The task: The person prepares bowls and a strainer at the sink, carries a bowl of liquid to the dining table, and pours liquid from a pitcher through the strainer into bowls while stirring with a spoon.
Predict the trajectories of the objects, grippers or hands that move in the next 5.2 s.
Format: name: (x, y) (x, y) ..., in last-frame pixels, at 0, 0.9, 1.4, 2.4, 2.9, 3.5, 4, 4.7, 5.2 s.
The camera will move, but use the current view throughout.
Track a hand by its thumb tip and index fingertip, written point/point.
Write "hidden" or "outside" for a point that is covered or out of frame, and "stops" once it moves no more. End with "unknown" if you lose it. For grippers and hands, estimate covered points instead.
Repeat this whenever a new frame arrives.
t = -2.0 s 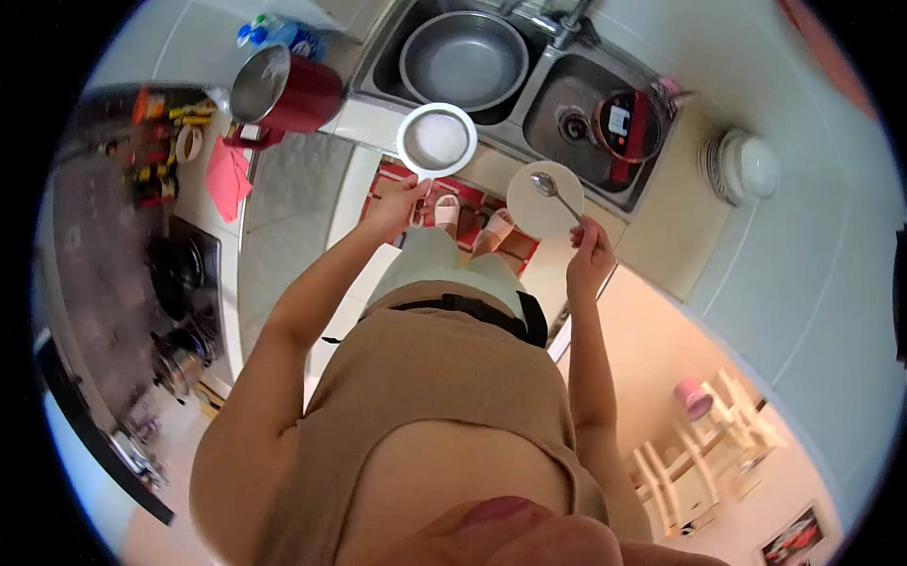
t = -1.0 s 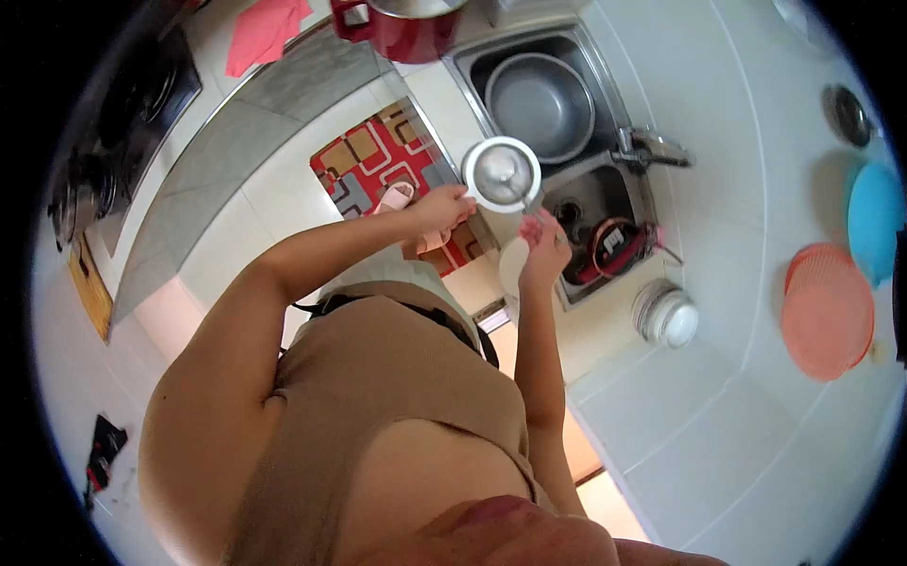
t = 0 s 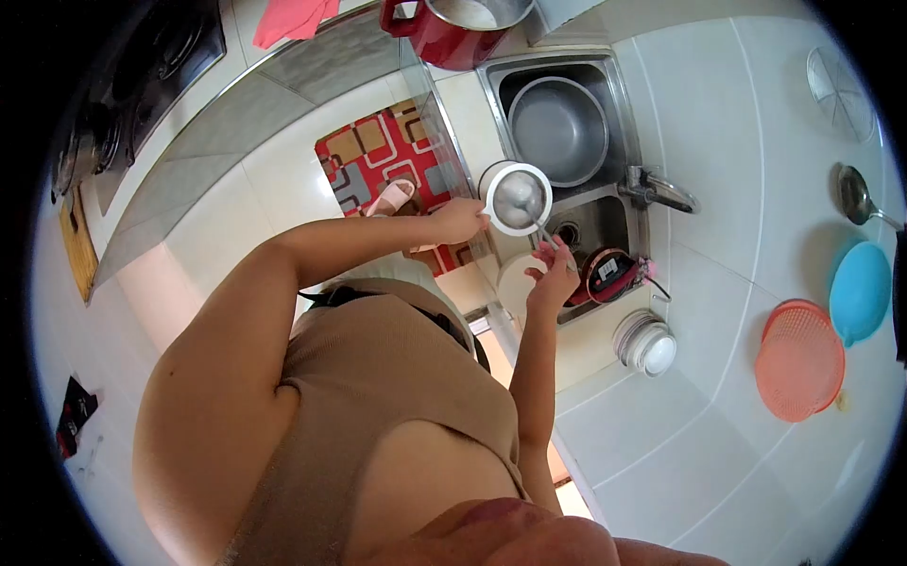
white mesh strainer: (519, 200) (518, 196) (517, 192) (524, 190) (551, 253) (533, 283) stops
metal spoon: (537, 226) (535, 236) (529, 225) (522, 225) (537, 274) (532, 309) stops
dark-rimmed bowl: (503, 187) (503, 187) (503, 187) (503, 187) (503, 187) (503, 187) (503, 187) (509, 192) (525, 252)
left hand: (489, 219)/(479, 223) (485, 209)/(475, 212) (486, 203)/(472, 208) (489, 202)/(478, 209) (514, 264)/(505, 269) (502, 286)/(497, 283) (477, 185)/(465, 170) (514, 163)/(510, 167) (537, 237)/(543, 222)
right hand: (568, 247)/(554, 239) (572, 249)/(559, 241) (561, 246)/(549, 237) (515, 273)/(529, 259) (555, 324)/(551, 309) (542, 346)/(540, 332) (524, 342)/(517, 338) (551, 222)/(524, 197) (563, 299)/(540, 266)

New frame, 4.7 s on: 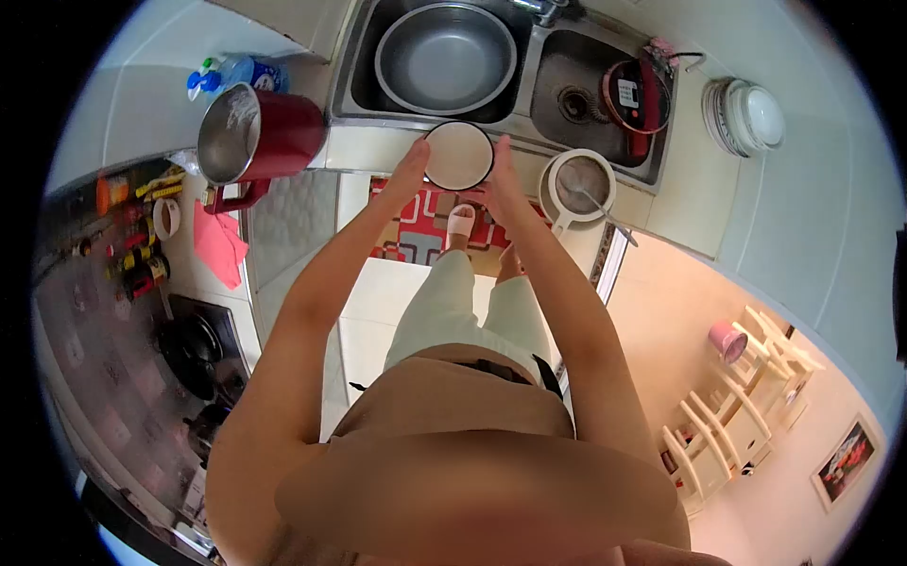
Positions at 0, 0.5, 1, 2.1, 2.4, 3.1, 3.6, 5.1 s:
dark-rimmed bowl: (458, 156) (514, 192) (694, 352) (771, 432) (776, 440) (781, 452) (775, 443) hidden
left hand: (421, 141)/(435, 139) (489, 179)/(488, 155) (702, 345)/(701, 324) (784, 427)/(779, 421) (788, 435)/(783, 430) (789, 449)/(786, 445) (783, 440)/(779, 435) (739, 428)/(736, 424)
right hand: (507, 136)/(472, 143) (591, 191)/(543, 183) (724, 386)/(704, 351) (765, 437)/(769, 442) (771, 443)/(773, 450) (777, 454)/(778, 460) (772, 447)/(774, 450) (765, 433)/(773, 425)

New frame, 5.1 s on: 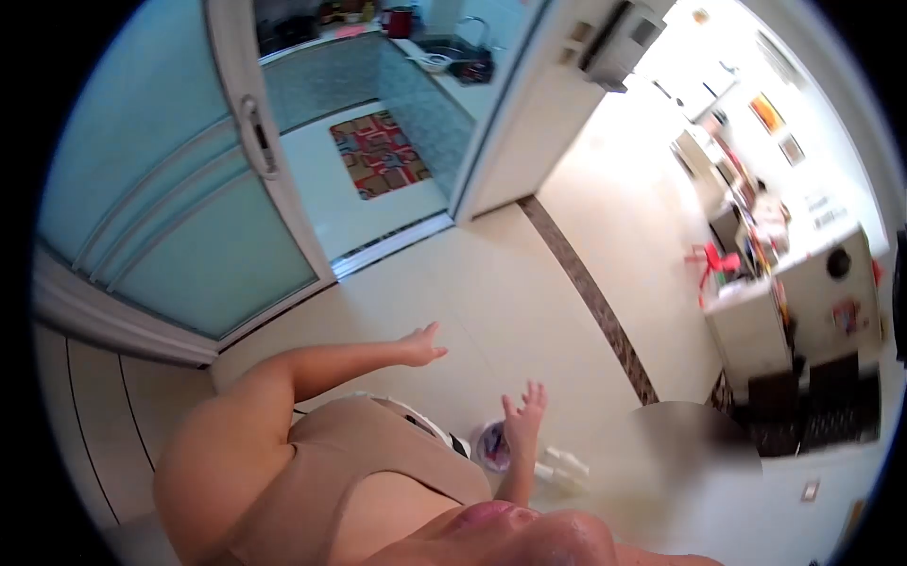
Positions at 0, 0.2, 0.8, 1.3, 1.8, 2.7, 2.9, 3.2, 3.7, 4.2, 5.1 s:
red steel-lined pitcher: (398, 21) (398, 21) (398, 21) (398, 21) (398, 21) (406, 19) (409, 16) (408, 13) (415, 17) (426, 29) (424, 31)
left hand: (440, 351)/(434, 324) (400, 297)/(389, 281) (351, 153)/(344, 159) (357, 67)/(354, 73) (364, 41)/(359, 45) (387, 15)/(390, 17) (392, 12)/(392, 12) (394, 7)/(394, 8) (400, 8)/(400, 9) (415, 19)/(416, 21) (410, 21)/(411, 23)
right hand: (506, 399)/(531, 381) (461, 332)/(476, 313) (419, 101)/(421, 98) (427, 62)/(434, 72) (438, 60)/(433, 67) (427, 63)/(423, 64) (424, 61)/(417, 66) (422, 60)/(417, 67) (428, 55)/(425, 57) (435, 67)/(436, 71) (443, 59)/(444, 60)

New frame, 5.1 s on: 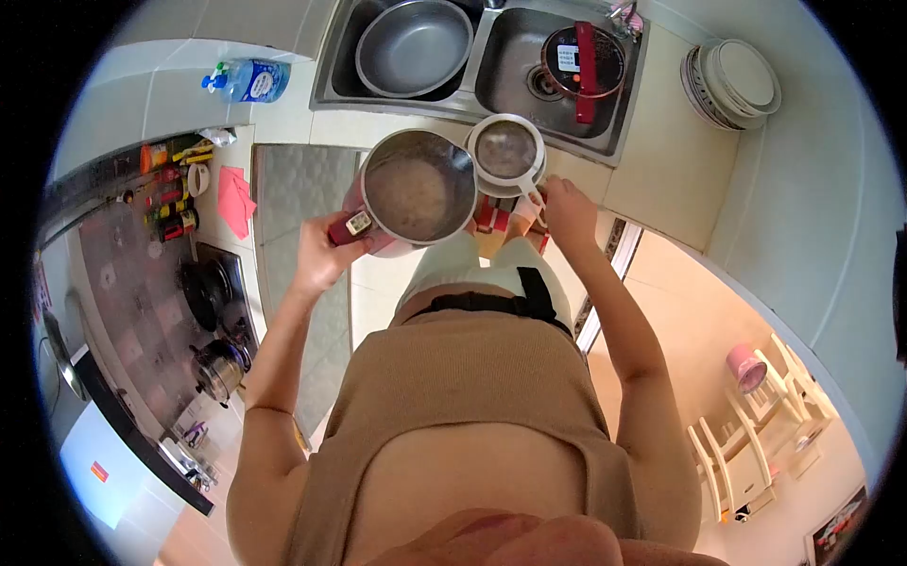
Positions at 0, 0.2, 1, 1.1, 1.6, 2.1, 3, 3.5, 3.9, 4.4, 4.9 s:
red steel-lined pitcher: (412, 191) (413, 194) (439, 181) (442, 180) (447, 180) (438, 189) (447, 190) (449, 191) (449, 194) (442, 196) (405, 193)
left hand: (364, 244)/(363, 230) (367, 245)/(363, 232) (413, 211)/(398, 201) (421, 205)/(401, 200) (430, 202)/(404, 193) (413, 209)/(395, 193) (420, 209)/(397, 195) (425, 210)/(398, 200) (430, 210)/(397, 202) (420, 212)/(391, 202) (368, 219)/(358, 208)
right hand: (551, 192)/(552, 187) (550, 193)/(550, 189) (531, 194)/(533, 195) stops

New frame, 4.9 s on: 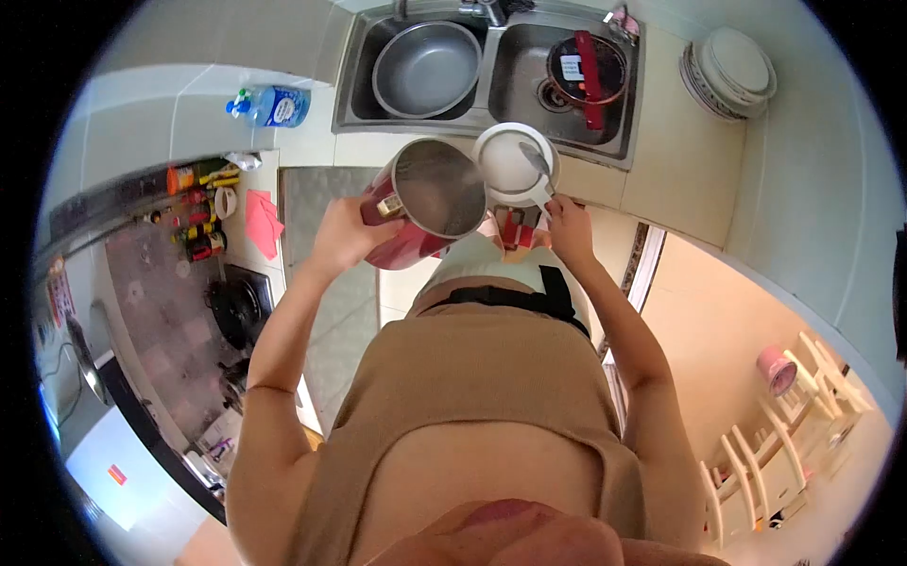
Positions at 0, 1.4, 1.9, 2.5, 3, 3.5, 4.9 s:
metal spoon: (544, 173) (555, 179) (563, 173) (540, 164) (539, 173) (531, 192) (544, 191)
red steel-lined pitcher: (427, 200) (227, 175) (284, 196) stops
left hand: (393, 225)/(383, 216) (274, 182)/(270, 178) (311, 190)/(291, 211) (544, 213)/(550, 208) (521, 215)/(530, 210) (515, 218)/(520, 225) (517, 220)/(525, 221)
right hand: (552, 203)/(551, 203) (539, 211)/(533, 219) (552, 208)/(552, 214) (542, 201)/(541, 196) (563, 199)/(565, 189) (563, 209)/(549, 193) (566, 188)/(559, 190)

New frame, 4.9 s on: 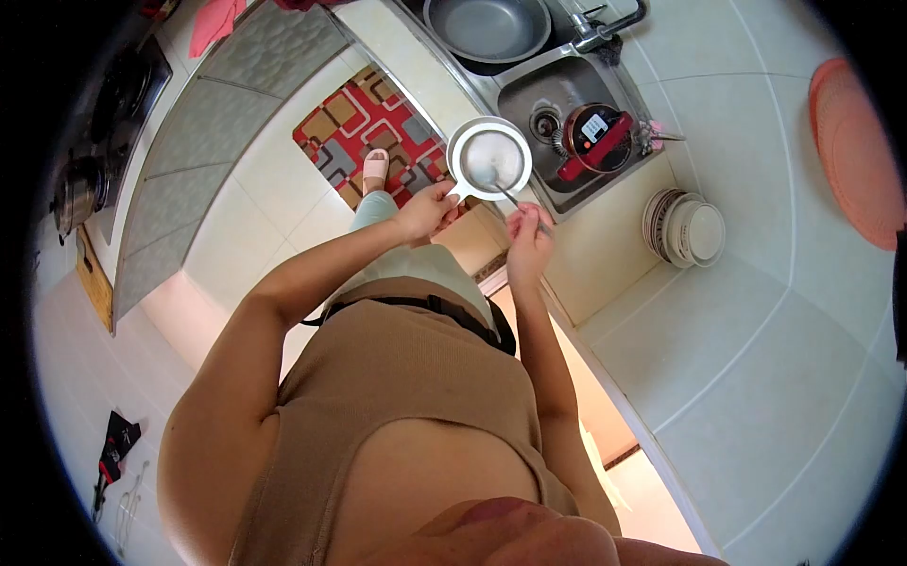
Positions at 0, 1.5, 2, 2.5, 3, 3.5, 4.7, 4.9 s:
metal spoon: (510, 198) (526, 184) (525, 188) (516, 187) (517, 185) (521, 178) (527, 198) (523, 189)
right hand: (532, 211)/(522, 207) (557, 197)/(547, 191) (554, 192)/(543, 186) (544, 191)/(532, 184) (547, 195)/(535, 192) (550, 194)/(541, 189) (553, 203)/(543, 203) (542, 201)/(534, 204)

